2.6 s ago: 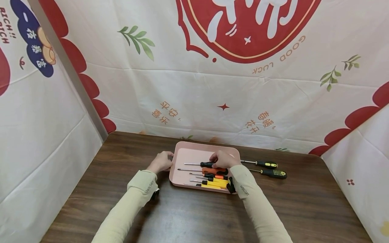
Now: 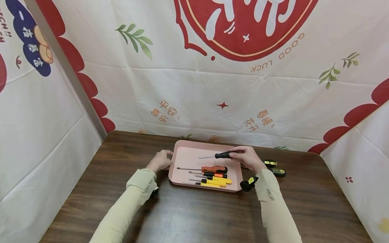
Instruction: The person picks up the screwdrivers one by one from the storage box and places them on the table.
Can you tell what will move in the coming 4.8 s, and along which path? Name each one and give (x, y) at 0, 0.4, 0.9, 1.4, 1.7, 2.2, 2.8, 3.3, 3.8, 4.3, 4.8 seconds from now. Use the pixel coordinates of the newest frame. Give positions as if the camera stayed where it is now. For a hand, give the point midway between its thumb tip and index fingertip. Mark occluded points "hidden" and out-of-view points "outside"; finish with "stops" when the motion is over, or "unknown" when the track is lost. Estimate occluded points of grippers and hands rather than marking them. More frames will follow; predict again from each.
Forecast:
black-handled screwdriver: (218, 156) (232, 156) (246, 159) (260, 165) (264, 168) (264, 172) (263, 175) stops
right hand: (235, 152) (250, 153) (266, 158) (281, 164) (285, 167) (286, 172) (284, 175) (283, 176) stops

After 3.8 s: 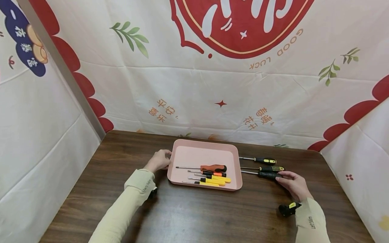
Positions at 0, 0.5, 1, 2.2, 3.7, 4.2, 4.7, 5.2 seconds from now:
right hand: (283, 175) (281, 175) (282, 176) (251, 152) (221, 168) (222, 168) (222, 167) (224, 161)

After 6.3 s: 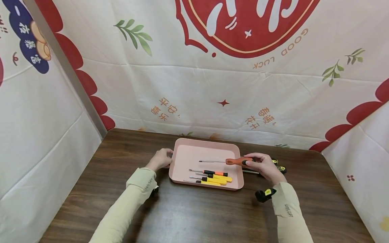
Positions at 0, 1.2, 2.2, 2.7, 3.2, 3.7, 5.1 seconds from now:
large orange-handled screwdriver: (229, 161) (263, 170) (282, 184) (275, 183) (274, 182) (273, 182) (270, 184)
right hand: (250, 160) (287, 169) (306, 184) (297, 184) (296, 185) (291, 185) (291, 183)

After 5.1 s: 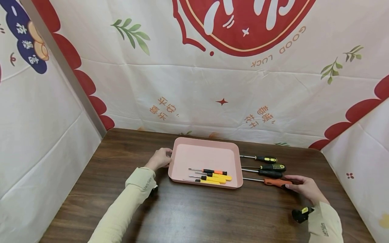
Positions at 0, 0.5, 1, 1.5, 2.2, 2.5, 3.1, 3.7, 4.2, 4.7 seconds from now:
large orange-handled screwdriver: (267, 182) (280, 183) stops
left hand: (179, 157) (178, 157) (178, 157) (178, 157) (179, 156) (182, 149) (213, 157) (217, 168) stops
right hand: (290, 181) (291, 169) (254, 160) (245, 163) stops

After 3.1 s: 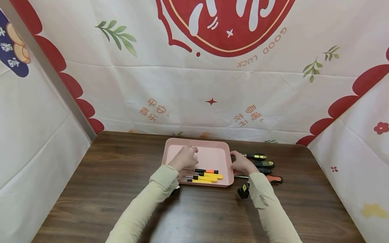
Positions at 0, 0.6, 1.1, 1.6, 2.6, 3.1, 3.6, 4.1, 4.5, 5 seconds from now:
small black and orange precision screwdriver: (200, 171) (203, 171) (205, 170) (204, 168) (193, 153) (178, 144) (157, 142) (146, 145) stops
left hand: (204, 157) (208, 167) (209, 171) (209, 169) (201, 155) (186, 145) (167, 143) (155, 145) stops

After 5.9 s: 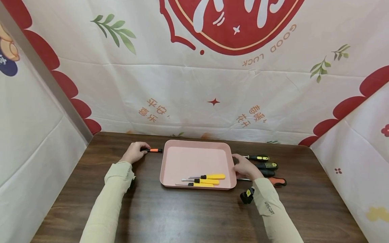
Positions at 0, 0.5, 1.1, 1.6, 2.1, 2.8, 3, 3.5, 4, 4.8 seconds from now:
left hand: (155, 150) (155, 150) (155, 149) (170, 136) (208, 151) (219, 168) (220, 172) (217, 175) (217, 178) (218, 172)

